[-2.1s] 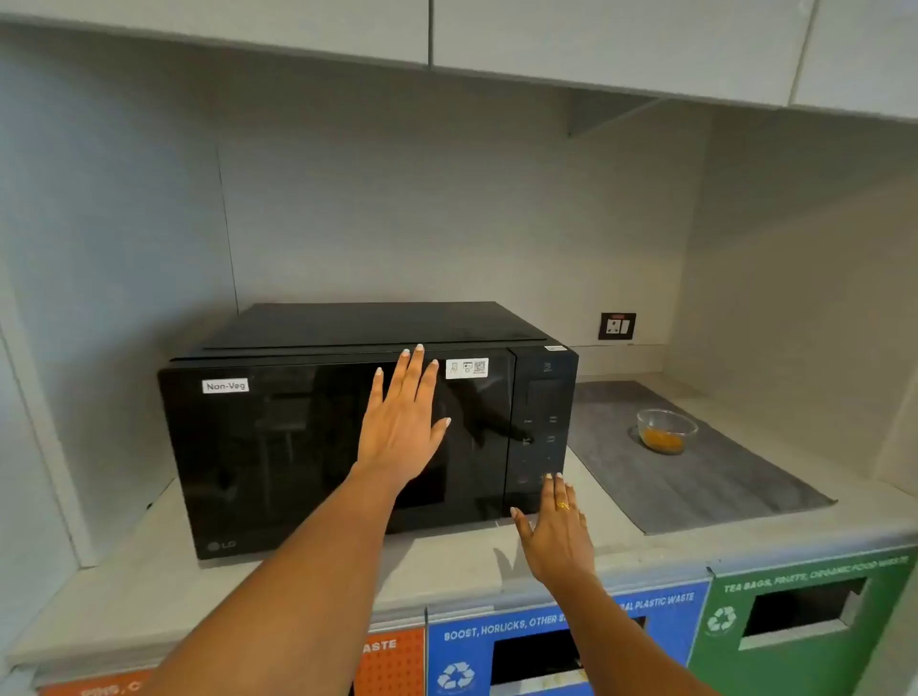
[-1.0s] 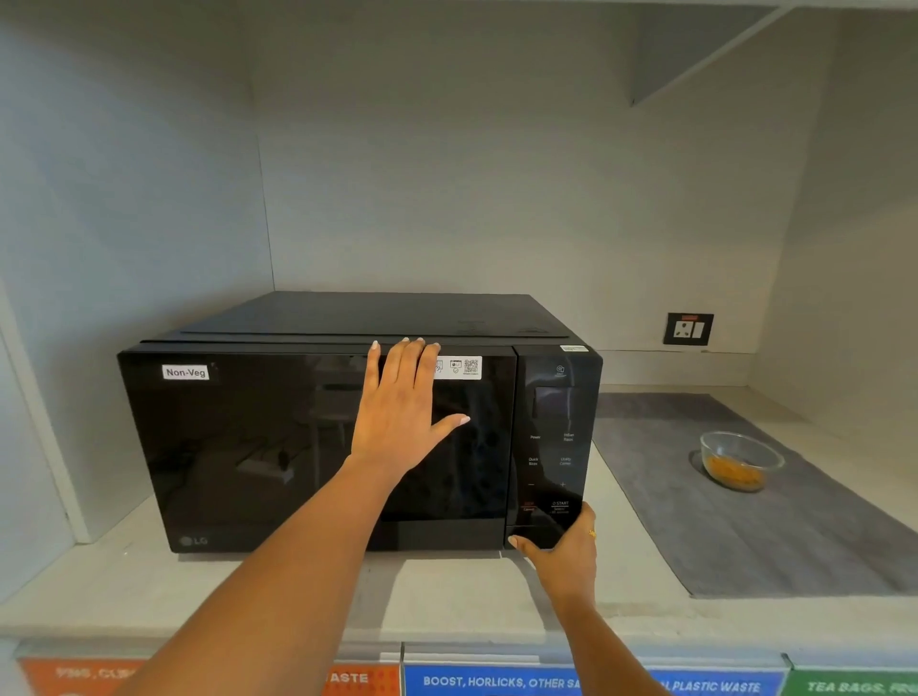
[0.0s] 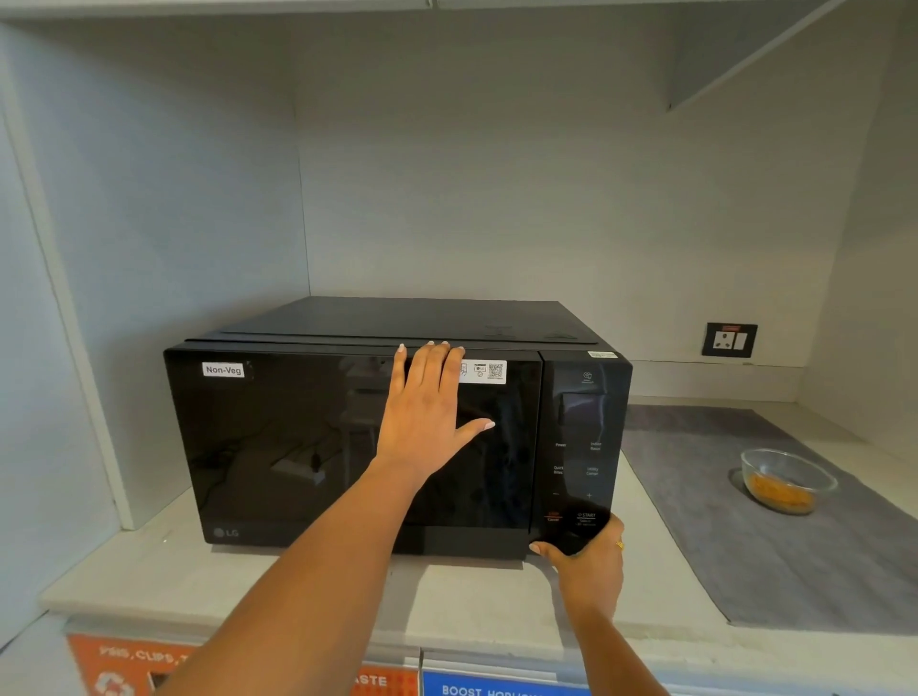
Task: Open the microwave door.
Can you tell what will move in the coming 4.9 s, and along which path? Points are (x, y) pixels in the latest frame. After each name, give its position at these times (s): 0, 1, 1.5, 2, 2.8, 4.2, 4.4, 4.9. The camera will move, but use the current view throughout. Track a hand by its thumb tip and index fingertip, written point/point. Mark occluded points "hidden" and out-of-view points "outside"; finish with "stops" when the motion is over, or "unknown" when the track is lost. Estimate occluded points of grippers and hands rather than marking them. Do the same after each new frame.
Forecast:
black microwave door: (356, 451) (356, 472) (346, 488) (337, 515) (183, 538) (117, 530) stops
left hand: (493, 412)/(453, 343) (489, 451)/(441, 371) (455, 508)/(409, 402) (249, 576)/(294, 438) outside (116, 620)/(82, 516) (347, 616)/(297, 552) (693, 597)/(631, 558)
right hand: (534, 541)/(589, 515) (540, 546)/(594, 520) (503, 578)/(554, 547) (427, 695)/(425, 633) outside outside/(149, 688) outside/(396, 596) (728, 588)/(717, 528)

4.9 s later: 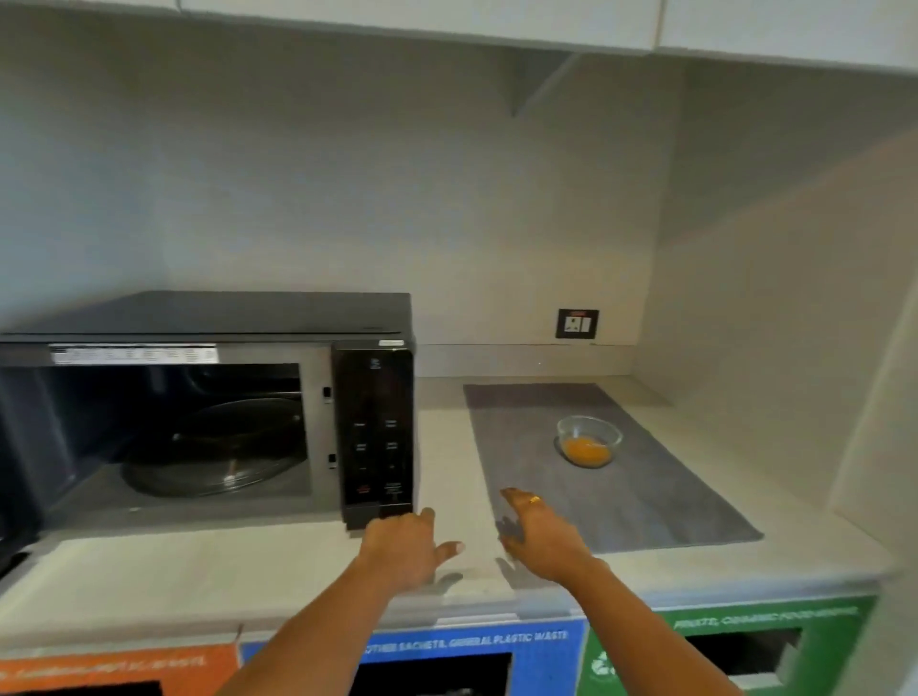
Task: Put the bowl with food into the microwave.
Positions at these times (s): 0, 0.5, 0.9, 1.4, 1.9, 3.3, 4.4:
glass bowl with orange food: (588, 442) (588, 442) (588, 442) (589, 439) (588, 440) (561, 493) (315, 594)
left hand: (462, 539)/(428, 515) (578, 495)/(549, 477) (590, 459)/(554, 440) (602, 461)/(570, 423) (602, 461)/(568, 425) (580, 522)/(537, 468) (317, 662)/(285, 553)
right hand: (498, 529)/(502, 483) (586, 478)/(601, 453) (589, 466)/(608, 446) (578, 464)/(605, 427) (571, 458)/(605, 428) (539, 524)/(582, 481) (249, 675)/(368, 561)

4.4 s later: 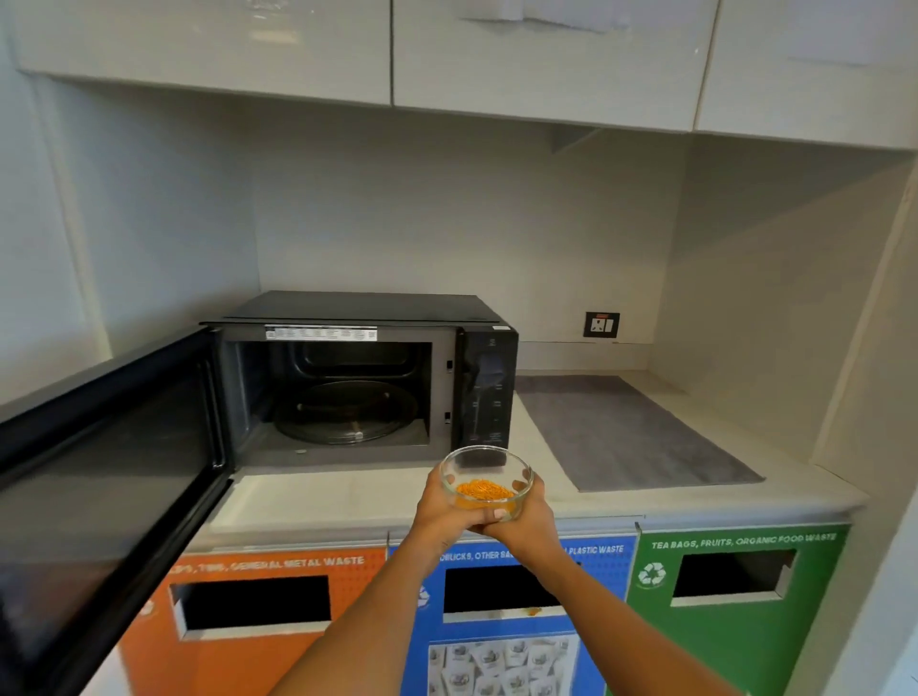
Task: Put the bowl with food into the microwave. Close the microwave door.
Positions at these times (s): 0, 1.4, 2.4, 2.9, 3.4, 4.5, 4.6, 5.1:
glass bowl with orange food: (485, 484) (336, 435) (343, 388) (343, 386) (343, 387) (338, 393) stops
left hand: (502, 514)/(456, 462) (350, 451)/(316, 419) (352, 405)/(344, 388) (351, 401)/(345, 386) (352, 401)/(344, 387) (315, 435)/(272, 412) (308, 444)/(263, 416) (206, 492)/(196, 424)
right hand: (461, 522)/(513, 466) (315, 467)/(361, 418) (332, 417)/(352, 392) (334, 417)/(350, 395) (336, 417)/(346, 397) (309, 464)/(342, 433) (293, 480)/(326, 449) (91, 642)/(120, 581)

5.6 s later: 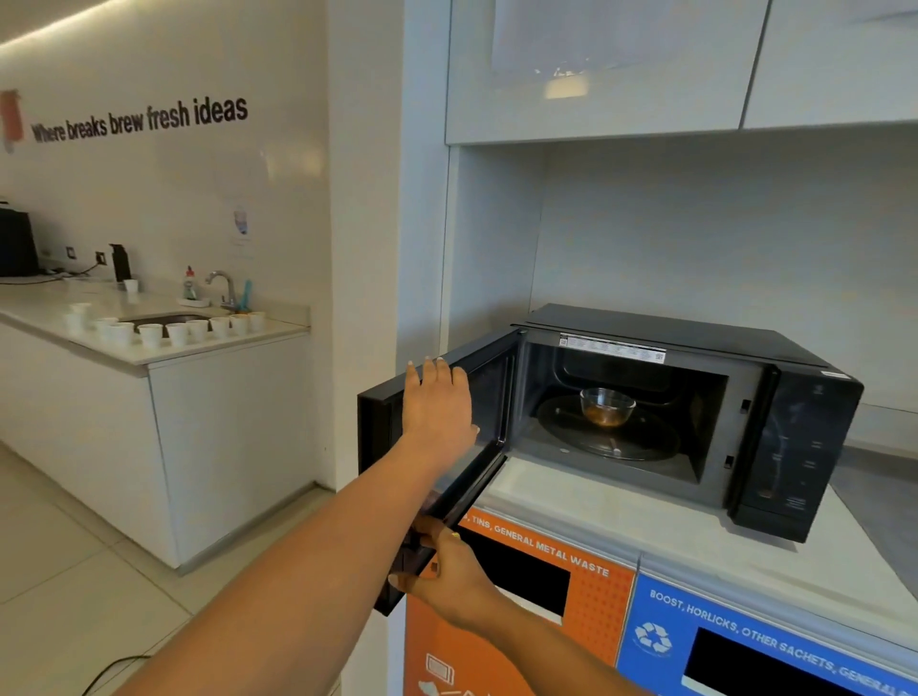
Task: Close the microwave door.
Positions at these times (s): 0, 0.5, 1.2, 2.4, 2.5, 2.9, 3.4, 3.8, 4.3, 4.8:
black microwave door: (448, 448) (458, 456) (548, 470) (588, 441) (589, 439) (590, 433) (587, 427) (588, 427) (590, 425) (594, 422)
left hand: (478, 418)/(454, 357) (513, 422)/(477, 372) (674, 430)/(619, 408) (811, 421)/(770, 357) (812, 418)/(771, 356) (760, 436)/(773, 354) (744, 420)/(767, 346) (745, 414)/(764, 343) (741, 414)/(763, 346) (732, 405)/(763, 349)
right hand: (389, 571)/(405, 518) (398, 579)/(429, 525) (563, 589)/(588, 542) (706, 514)/(776, 487) (711, 508)/(793, 484) (718, 496)/(825, 476) (722, 486)/(834, 484) (719, 484)/(831, 486) (725, 467)/(833, 469) (742, 424)/(854, 408)

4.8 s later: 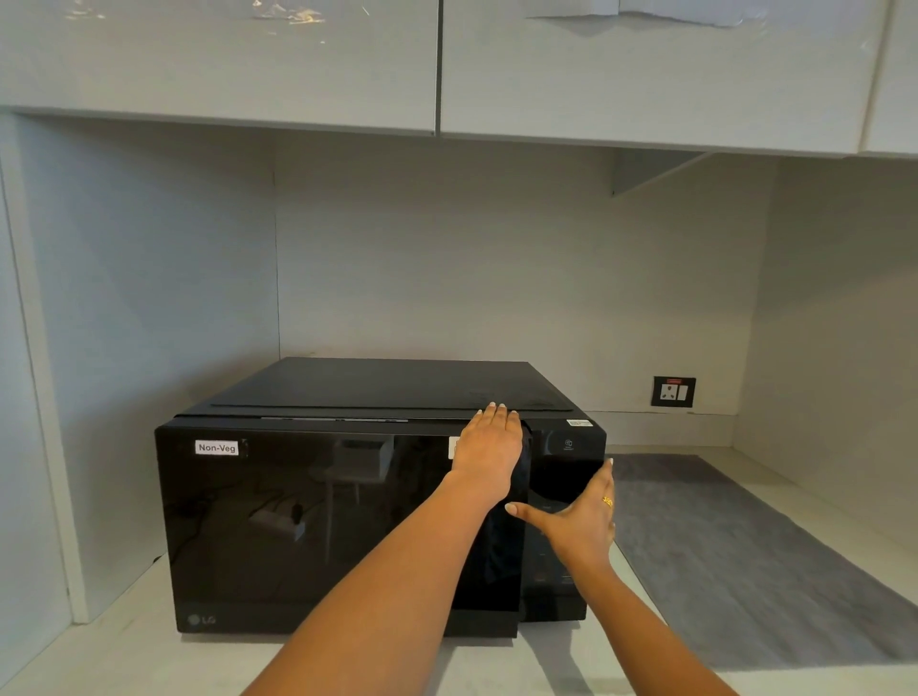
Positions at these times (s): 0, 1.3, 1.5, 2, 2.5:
left hand: (492, 477)/(513, 400) (486, 469)/(508, 396) (487, 469)/(508, 396) (485, 469)/(509, 396) (488, 466)/(469, 398)
right hand: (506, 499)/(602, 453) (507, 494)/(599, 455) (507, 493)/(598, 455) (504, 494)/(596, 455) (514, 501)/(581, 451)

